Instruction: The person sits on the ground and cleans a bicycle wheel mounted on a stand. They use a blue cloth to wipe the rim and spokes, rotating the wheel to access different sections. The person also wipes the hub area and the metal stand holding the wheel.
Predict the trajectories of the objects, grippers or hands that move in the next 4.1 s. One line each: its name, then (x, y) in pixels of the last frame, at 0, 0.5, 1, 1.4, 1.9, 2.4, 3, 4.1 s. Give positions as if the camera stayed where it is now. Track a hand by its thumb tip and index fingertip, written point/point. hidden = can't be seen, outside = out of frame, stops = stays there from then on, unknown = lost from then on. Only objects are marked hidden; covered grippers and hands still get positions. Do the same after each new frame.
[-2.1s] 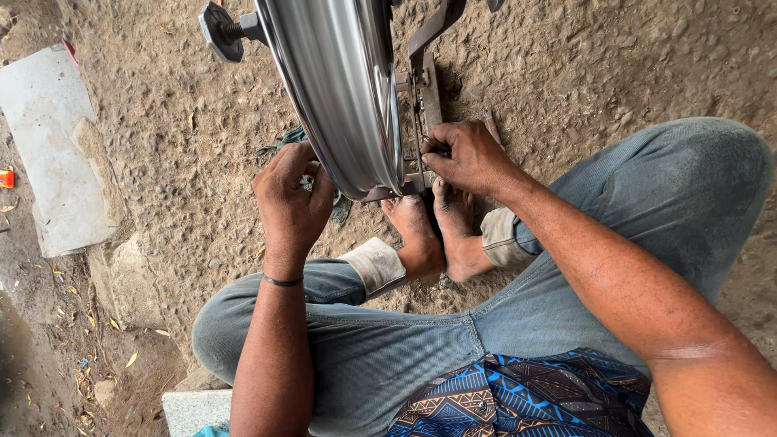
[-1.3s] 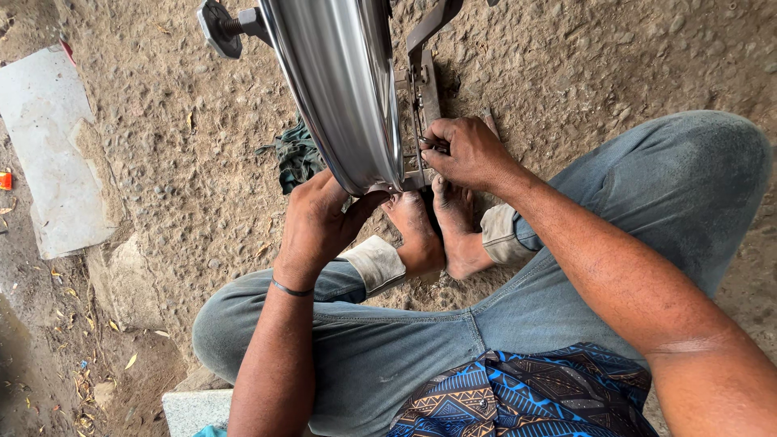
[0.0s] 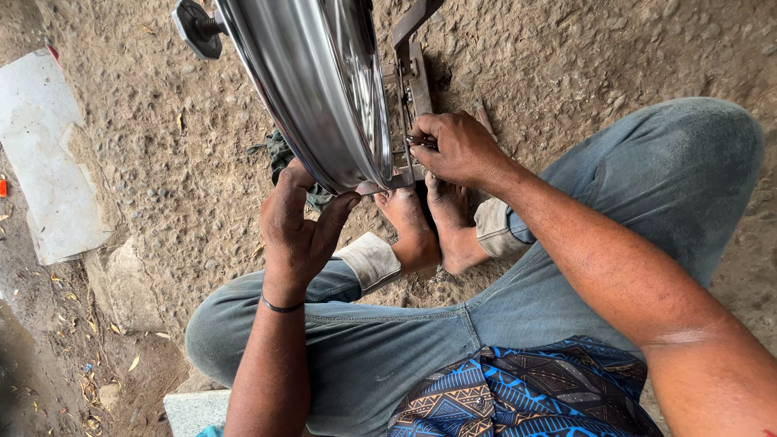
silver spoked wheel: (316, 75) (317, 78) (314, 79) (314, 82) (314, 81) (311, 77) (316, 61) (303, 32)
small metal spoke wrench: (421, 141) (422, 141) (421, 141) (421, 140) (420, 140) (420, 140) hidden (387, 173)
left hand: (359, 193)/(333, 168) (358, 194)/(334, 167) (362, 196)/(338, 162) (364, 194)/(341, 165) (370, 200)/(363, 179) (367, 188)/(366, 178) (381, 180)/(373, 154) (366, 177)/(356, 161)
right hand: (416, 153)/(419, 141) (416, 152)/(420, 140) (416, 154)/(419, 141) (416, 152)/(418, 139) (417, 151)/(421, 140) (418, 150)/(423, 142) (421, 146)/(418, 142) (398, 175)/(389, 157)

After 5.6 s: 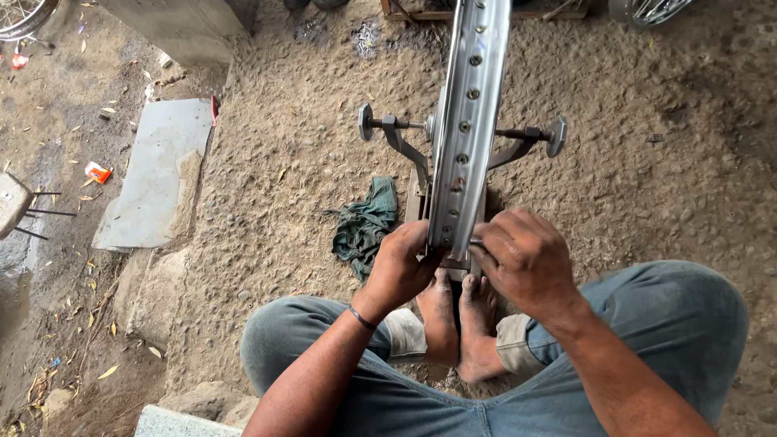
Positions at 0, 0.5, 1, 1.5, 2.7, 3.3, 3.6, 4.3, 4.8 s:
silver spoked wheel: (467, 121) (470, 122) (458, 129) (462, 134) (465, 166) stops
small metal spoke wrench: (476, 243) (481, 242) (491, 228) (513, 213) (503, 237) (503, 243) (503, 247) (502, 245) hidden
left hand: (448, 251)/(445, 237) (447, 254)/(445, 236) (441, 218)/(416, 169) (456, 182)/(460, 146) (404, 232)/(407, 210) (410, 236)/(420, 211) (418, 235)/(423, 213) (419, 237)/(422, 221) (406, 246)/(413, 246)
right hand: (476, 252)/(482, 235) (470, 250)/(485, 242) (494, 245)/(505, 245) (513, 221)/(526, 225) (488, 239)/(500, 236) (492, 248)/(500, 246) (491, 254)/(500, 252) (492, 250)/(495, 249) (484, 251)/(487, 247)

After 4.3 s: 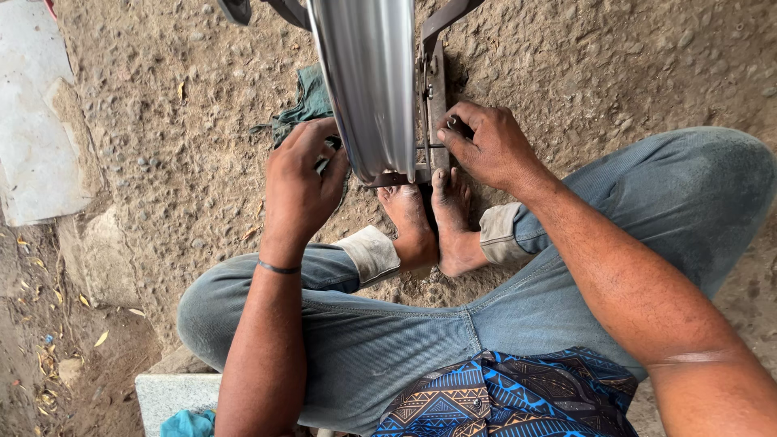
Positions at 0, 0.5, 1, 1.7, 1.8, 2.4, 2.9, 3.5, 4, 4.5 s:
silver spoked wheel: (368, 79) (368, 79) (368, 79) (368, 79) (368, 79) (368, 79) (368, 79) (374, 17) (316, 106) (272, 135)
small metal spoke wrench: (454, 123) hidden hidden hidden hidden hidden (452, 120) (465, 110) (458, 101) (452, 94)
left hand: (345, 152)/(342, 129) (339, 158)/(348, 156) (344, 155)/(350, 155) (343, 151)/(353, 148) (343, 150)/(352, 147) (347, 153)/(356, 148) (366, 187)/(336, 152) (424, 165)/(346, 154) (401, 143)/(329, 106) (258, 231)/(226, 235)
right hand: (443, 133)/(447, 130) (435, 135)/(438, 128) (422, 147)/(430, 124) (445, 140)/(447, 120) (447, 139)/(448, 121) (440, 138)/(437, 124) (441, 137)/(448, 121) (458, 123)/(465, 97) (457, 101)/(464, 97) (453, 110)/(456, 101)

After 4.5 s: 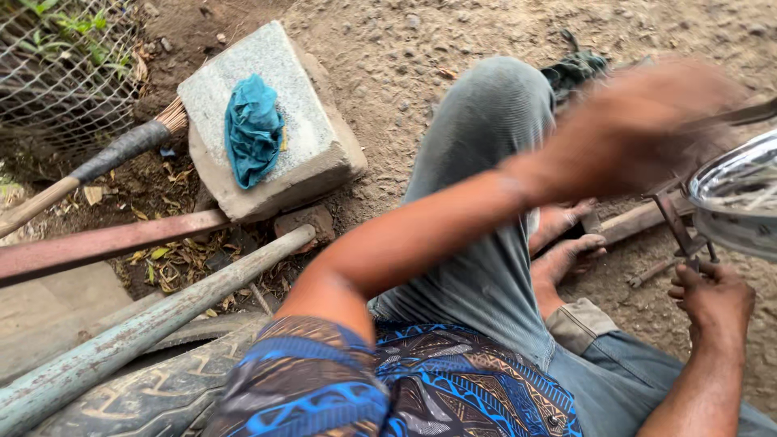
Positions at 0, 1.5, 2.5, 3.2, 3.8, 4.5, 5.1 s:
small metal spoke wrench: (694, 263) (649, 291) stops
blue cloth: (253, 130) (606, 127) (756, 317) (768, 395) (766, 354) (705, 313) (683, 310)
small yellow packet: (283, 141) (555, 149) (704, 303) (440, 154) hidden hidden hidden
left hand: (676, 145)/(688, 117) (504, 127)/(507, 84) (666, 260)/(690, 253) (413, 145)/(415, 138) (355, 271)/(355, 263) (349, 307)/(356, 295) (367, 265)/(367, 254)
right hand: (680, 269)/(686, 269) outside (727, 298)/(742, 263) (752, 356)/outside (759, 327)/outside (709, 287)/(737, 281) (696, 287)/(721, 282)

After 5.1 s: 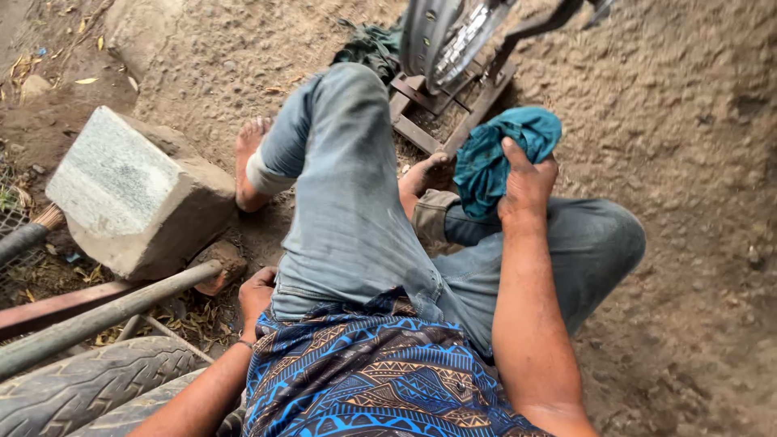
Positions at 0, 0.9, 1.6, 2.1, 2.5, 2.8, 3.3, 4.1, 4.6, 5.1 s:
silver spoked wheel: (452, 30) (452, 30) (452, 30) (452, 30) (452, 30) (452, 30) outside outside outside outside
blue cloth: (500, 155) (496, 160) (499, 161) (507, 155) (518, 135) (511, 118) (478, 73) (477, 91) (483, 87) outside
left hand: (288, 281)/(285, 272) (297, 264)/(290, 253) (300, 272)/(295, 267) (281, 309)/(292, 282) (263, 229)/(264, 220) outside outside outside (401, 50)/(410, 35) (419, 80)/(427, 69)
right hand: (508, 139)/(521, 128) (498, 146)/(510, 138) (500, 144)/(516, 134) (505, 140)/(523, 130) (528, 138)/(547, 118) (528, 111)/(523, 105) (466, 96)/(476, 86) (478, 93)/(483, 76) (483, 87)/(484, 79) outside

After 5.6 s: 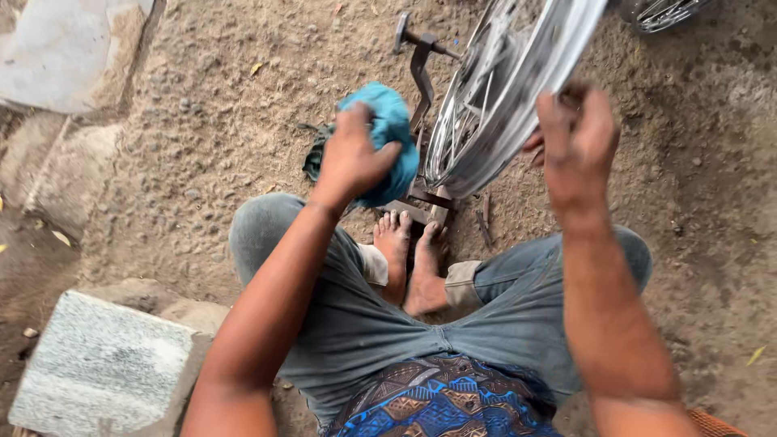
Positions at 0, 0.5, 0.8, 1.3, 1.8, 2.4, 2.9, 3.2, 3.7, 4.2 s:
silver spoked wheel: (510, 79) (526, 71) (522, 67) (526, 73) (524, 68) (518, 79) (504, 78) (493, 96) (493, 96) (523, 100)
blue cloth: (382, 140) (424, 149) (415, 172) (417, 178) (420, 180) (421, 189) (419, 187) (415, 182) (396, 172) (476, 174)
left hand: (392, 145)/(371, 118) (413, 176)/(427, 170) (414, 178)/(426, 174) (422, 180)/(428, 174) (425, 182)/(435, 176) (424, 184)/(437, 179) (425, 180)/(439, 176) (413, 181)/(434, 171) (390, 191)/(377, 162) (534, 94)/(534, 48)
right hand: (550, 106)/(555, 107) (483, 226)/(492, 229) (530, 160)/(524, 176) (488, 200)/(500, 187) (506, 174)/(526, 181) (528, 138)/(539, 165) (467, 166)/(485, 153) (488, 206)/(495, 208) (442, 242)/(445, 224) (477, 206)/(486, 174)

